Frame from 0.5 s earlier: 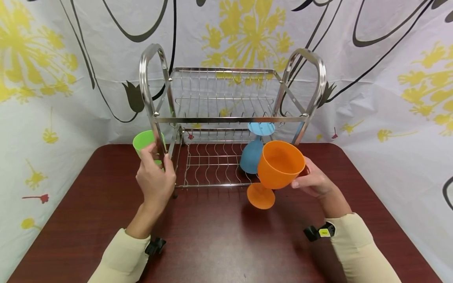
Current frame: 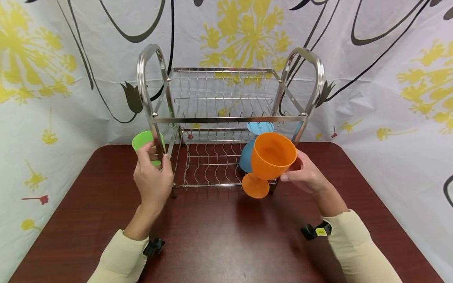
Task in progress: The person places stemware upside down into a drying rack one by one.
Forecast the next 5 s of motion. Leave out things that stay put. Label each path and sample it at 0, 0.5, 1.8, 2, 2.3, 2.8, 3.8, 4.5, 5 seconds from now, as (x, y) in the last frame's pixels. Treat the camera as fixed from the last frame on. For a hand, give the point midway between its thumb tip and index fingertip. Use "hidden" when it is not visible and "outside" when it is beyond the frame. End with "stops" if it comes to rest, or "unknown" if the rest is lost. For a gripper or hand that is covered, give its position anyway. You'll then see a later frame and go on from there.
orange plastic goblet: (270, 162) (263, 159) (242, 164) (238, 165) (236, 165) (233, 166) (230, 168) (228, 168) (226, 166)
left hand: (163, 149) (161, 147) (195, 149) (199, 149) (202, 149) (212, 155) (219, 163) (214, 162) (211, 162)
right hand: (280, 164) (272, 161) (249, 163) (245, 165) (239, 166) (234, 169) (229, 172) (229, 174) (233, 175)

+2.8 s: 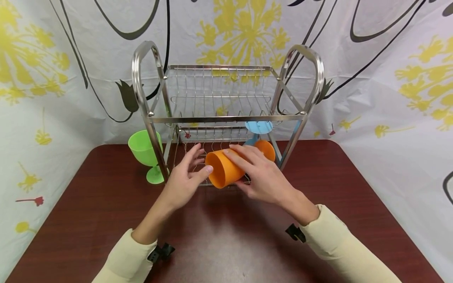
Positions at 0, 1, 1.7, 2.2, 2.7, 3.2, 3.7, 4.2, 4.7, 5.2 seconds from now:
left hand: (210, 155) (217, 163) (212, 162) (209, 162) (209, 163) stops
right hand: (233, 169) (227, 172) (228, 174) (232, 175) (243, 170) (241, 163) stops

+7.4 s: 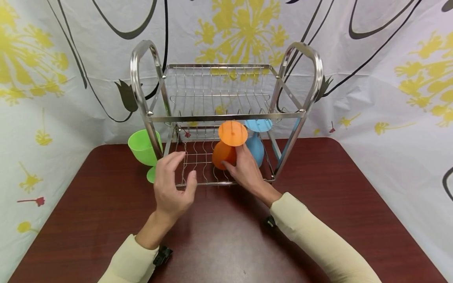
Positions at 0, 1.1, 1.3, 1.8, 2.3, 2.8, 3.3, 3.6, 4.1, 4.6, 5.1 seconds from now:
left hand: (193, 162) (165, 157) (160, 155) (148, 152) (144, 151) (143, 148) stops
right hand: (230, 149) (229, 148) (229, 147) (230, 147) (234, 146) (241, 144) (251, 143) (258, 143) (284, 142) (297, 137) (298, 135)

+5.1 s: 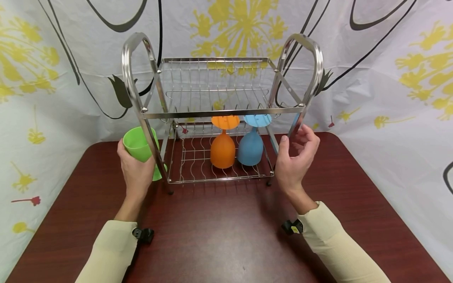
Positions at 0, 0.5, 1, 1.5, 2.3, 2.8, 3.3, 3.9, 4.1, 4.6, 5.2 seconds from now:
green plastic goblet: (142, 149) (139, 147) (135, 145) (132, 144) (131, 143) (129, 144) (128, 147) (124, 149) (125, 151) stops
left hand: (142, 144) (140, 143) (137, 140) (135, 138) (134, 136) (130, 138) (127, 143) (124, 147) (124, 148) (124, 149) (122, 152)

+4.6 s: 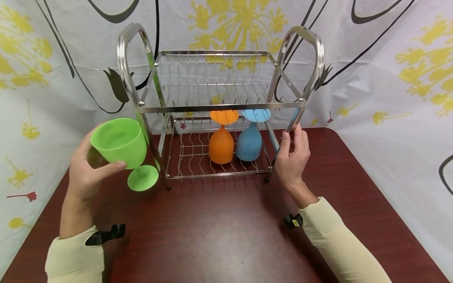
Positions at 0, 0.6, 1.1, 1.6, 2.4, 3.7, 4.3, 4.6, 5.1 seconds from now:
green plastic goblet: (124, 148) (122, 150) (128, 153) (134, 155) (146, 158) (175, 155) (184, 153) (186, 152) (187, 151)
left hand: (121, 145) (119, 148) (124, 149) (131, 151) (145, 155) (174, 154) (184, 154) (186, 154) (187, 152)

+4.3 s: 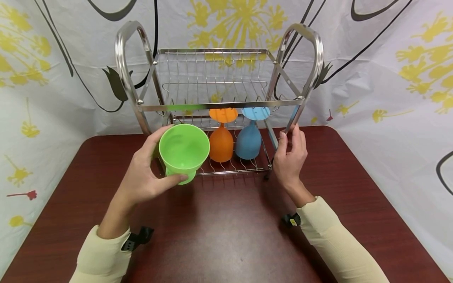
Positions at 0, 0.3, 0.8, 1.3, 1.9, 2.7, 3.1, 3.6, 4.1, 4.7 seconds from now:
green plastic goblet: (184, 152) (186, 151) (187, 149) (190, 148) (192, 147) (199, 146) (202, 146) (204, 146) stops
left hand: (183, 153) (186, 152) (187, 151) (189, 149) (193, 148) (202, 148) (206, 147) (212, 147) (216, 146) (217, 146)
right hand: (290, 127) (289, 127) (289, 127) (296, 128) (292, 132) (281, 134) (277, 135) (269, 136) (258, 139) (247, 141)

